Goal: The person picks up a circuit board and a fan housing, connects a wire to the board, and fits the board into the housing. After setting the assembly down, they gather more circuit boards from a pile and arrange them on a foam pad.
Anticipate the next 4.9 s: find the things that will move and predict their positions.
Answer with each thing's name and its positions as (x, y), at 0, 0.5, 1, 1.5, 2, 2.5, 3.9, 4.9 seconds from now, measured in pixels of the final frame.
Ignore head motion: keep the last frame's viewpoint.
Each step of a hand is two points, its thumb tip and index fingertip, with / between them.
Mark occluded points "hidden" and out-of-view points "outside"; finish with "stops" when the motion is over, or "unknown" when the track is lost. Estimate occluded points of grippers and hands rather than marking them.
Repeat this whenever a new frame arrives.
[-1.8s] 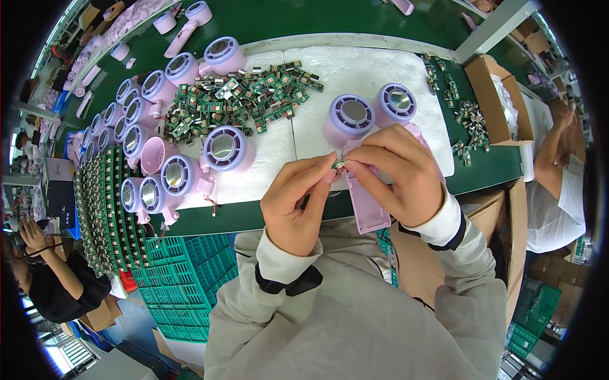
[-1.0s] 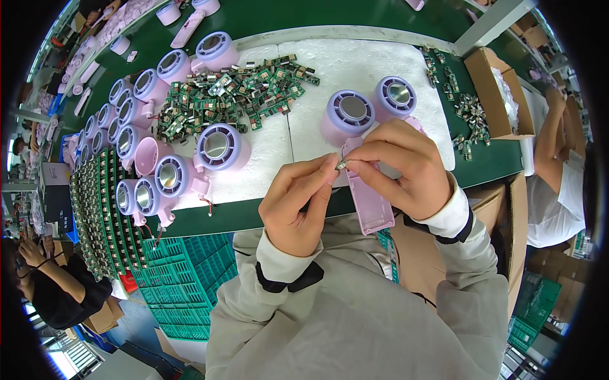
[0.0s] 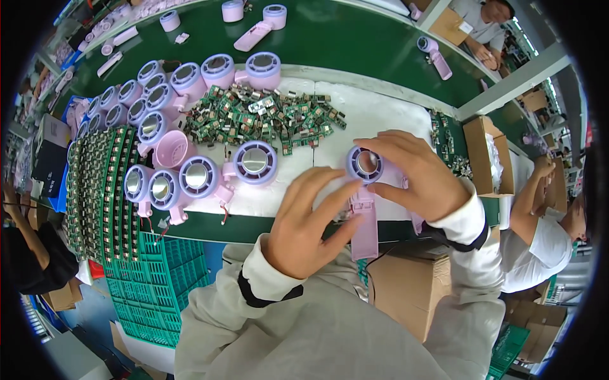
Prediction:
pink and purple fan housing: (364, 192) (375, 53) (417, 53) stops
pink and purple fan housing: (409, 190) (409, 190) (401, 190) (392, 197) stops
small green circuit board: (344, 215) (376, 38) hidden hidden hidden hidden hidden hidden
small green circuit board: hidden hidden (355, 184) (362, 227) (346, 220) (344, 187) (356, 199) (361, 214)
left hand: (340, 207)/(354, 180) (320, 165)/(325, 140) (339, 193)/(354, 172) (352, 231)/(364, 217) (343, 226)/(351, 210) (337, 194)/(342, 178) (349, 209)/(359, 190) (350, 224)/(362, 207)
right hand: (377, 186)/(363, 135) (393, 71)/(400, 69) (397, 194)/(393, 158) (374, 211)/(370, 190) (358, 200)/(357, 189) (359, 203)/(357, 193) (372, 209)/(372, 201) (374, 221)/(374, 211)

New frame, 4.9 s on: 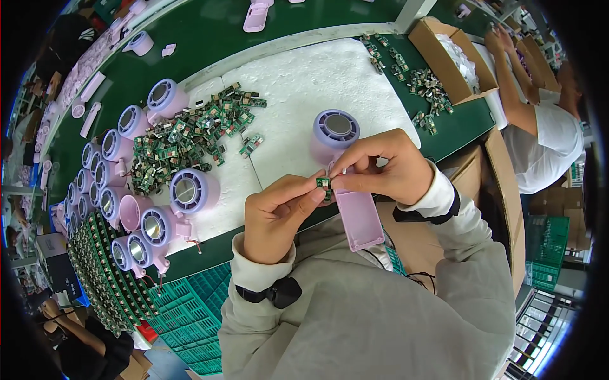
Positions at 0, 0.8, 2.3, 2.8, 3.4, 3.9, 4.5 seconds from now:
pink and purple fan housing: (344, 166) (344, 166) (344, 166) (344, 166) (344, 166) (333, 126) outside
pink and purple fan housing: (257, 12) (257, 12) (257, 12) (257, 12) (257, 12) (257, 12) outside
small green circuit board: (324, 183) (296, 174) (323, 175) (332, 176) (337, 179) (305, 142) outside
small green circuit board: (251, 144) (251, 144) (251, 144) (251, 144) (251, 144) (251, 144) (264, 164)
left hand: (317, 198)/(320, 175) (313, 186)/(308, 161) (315, 189)/(317, 165) (314, 189)/(317, 167) (319, 192)/(320, 169) (284, 169)/(271, 140) (283, 175)/(281, 156)
right hand: (341, 185)/(335, 175) (345, 182)/(335, 171) (346, 174)/(337, 166) (346, 174)/(334, 167) (339, 182)/(338, 176) (339, 142)/(329, 125) outside

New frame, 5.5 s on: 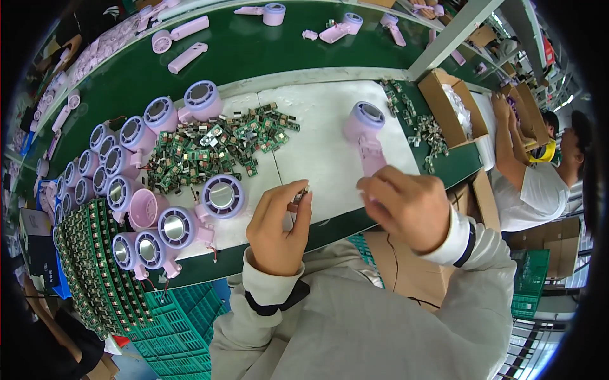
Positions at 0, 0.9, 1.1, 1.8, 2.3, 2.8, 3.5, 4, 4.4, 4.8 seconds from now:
small green circuit board: (300, 197) (344, 225) (344, 224) (325, 181) (331, 188) (337, 197) (340, 207) (331, 197) (326, 198) (324, 194)
left hand: (308, 197)/(306, 183) (343, 229)/(347, 212) (341, 229)/(345, 213) (318, 191)/(316, 172) (321, 200)/(322, 178) (322, 210)/(329, 190) (326, 223)/(337, 201) (320, 210)/(322, 189) (316, 211)/(317, 192) (315, 208)/(313, 187)
right hand: (380, 188)/(375, 180) (356, 200)/(345, 191) (348, 195)/(343, 187) (344, 192)/(343, 180) (344, 197)/(344, 186) (347, 206)/(346, 194) (345, 214)/(345, 203) (352, 218)/(342, 202) (345, 221)/(337, 211) (335, 213)/(330, 201)

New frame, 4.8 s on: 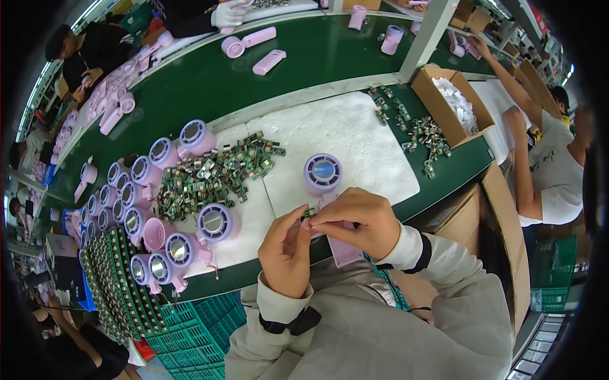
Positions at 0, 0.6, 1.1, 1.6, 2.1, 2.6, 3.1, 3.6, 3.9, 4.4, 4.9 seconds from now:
pink and purple fan housing: (332, 201) (332, 201) (332, 201) (332, 201) (332, 201) (332, 201) (332, 201) (328, 172) (306, 72) (303, 62) (303, 62)
pink and purple fan housing: (245, 42) (245, 42) (245, 42) (245, 42) (245, 42) (245, 42) (245, 42) (245, 42) (245, 42) (298, 27) (316, 4)
small green circuit board: (308, 214) (311, 210) (315, 211) (320, 213) (322, 216) (314, 213) (336, 187) (328, 193) (296, 63) (299, 56) (299, 56)
left hand: (306, 226)/(304, 206) (307, 224)/(305, 205) (310, 225)/(308, 205) (313, 226)/(313, 208) (313, 229)/(316, 210) (311, 232)/(311, 211) (307, 203)/(303, 179) (255, 172)/(254, 150) (317, 225)/(320, 205) (323, 240)/(321, 220) (315, 229)/(313, 216)
right hand: (324, 230)/(316, 219) (333, 225)/(323, 215) (336, 222)/(329, 212) (337, 217)/(328, 200) (338, 215)/(333, 195) (327, 226)/(330, 207) (343, 197)/(348, 179) (320, 157)/(300, 126) (302, 57)/(309, 55) (307, 39)/(321, 19) (338, 2)/outside

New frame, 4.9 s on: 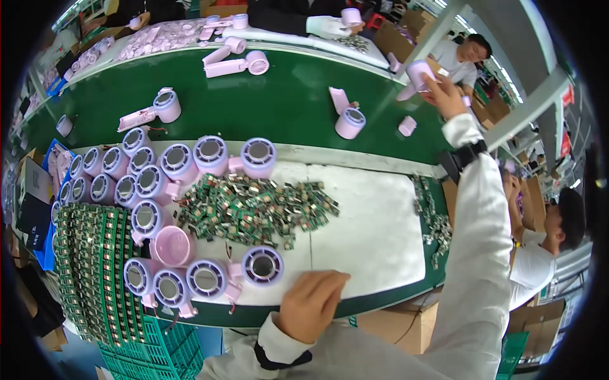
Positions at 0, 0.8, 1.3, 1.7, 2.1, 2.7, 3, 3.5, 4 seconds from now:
pink and purple fan housing: (417, 80) (372, 263) (388, 281) stops
small green circuit board: hidden (355, 290) (354, 295) (354, 300) (336, 266) (348, 271) (350, 279) (349, 281) (353, 286)
left hand: (337, 286)/(343, 275) (345, 294)/(354, 283) (347, 305)/(359, 298) (345, 303)/(356, 294) (336, 278)/(337, 261) (339, 280)/(348, 261) (339, 287)/(352, 271) (339, 290)/(352, 274) (340, 295)/(357, 281)
right hand: (423, 80)/(430, 73) (399, 217)/(383, 219) (363, 281)/(354, 270) (357, 276)/(356, 269) (355, 274)/(356, 267) (361, 283)/(359, 277) (362, 289)/(359, 284) stops

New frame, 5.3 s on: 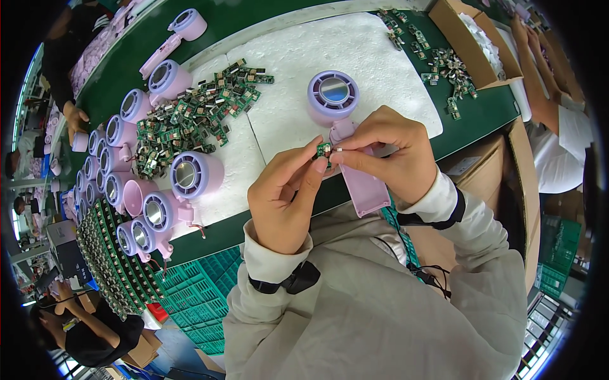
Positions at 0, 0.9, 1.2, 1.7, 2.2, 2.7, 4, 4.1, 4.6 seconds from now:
pink and purple fan housing: (344, 133) (344, 133) (344, 133) (344, 133) (341, 115) outside outside stops
small green circuit board: (324, 150) (331, 156) (337, 159) (338, 152) (308, 145) hidden outside outside hidden
small green circuit board: hidden hidden hidden hidden hidden (285, 126) (301, 168) (311, 172) (325, 185)
left hand: (322, 169)/(321, 141) (322, 166)/(325, 142) (322, 171)/(328, 146) (329, 170)/(330, 143) (267, 141)/(257, 119) (297, 152)/(300, 132) (313, 182)/(310, 163) (328, 191)/(326, 174) (335, 191)/(324, 162)
right hand: (344, 164)/(343, 151) (355, 159)/(348, 145) (355, 157)/(348, 148) (351, 162)/(346, 149) (339, 97)/(308, 56) outside (366, 140)/(343, 122) (360, 141)/(338, 129) (335, 158)/(317, 147)

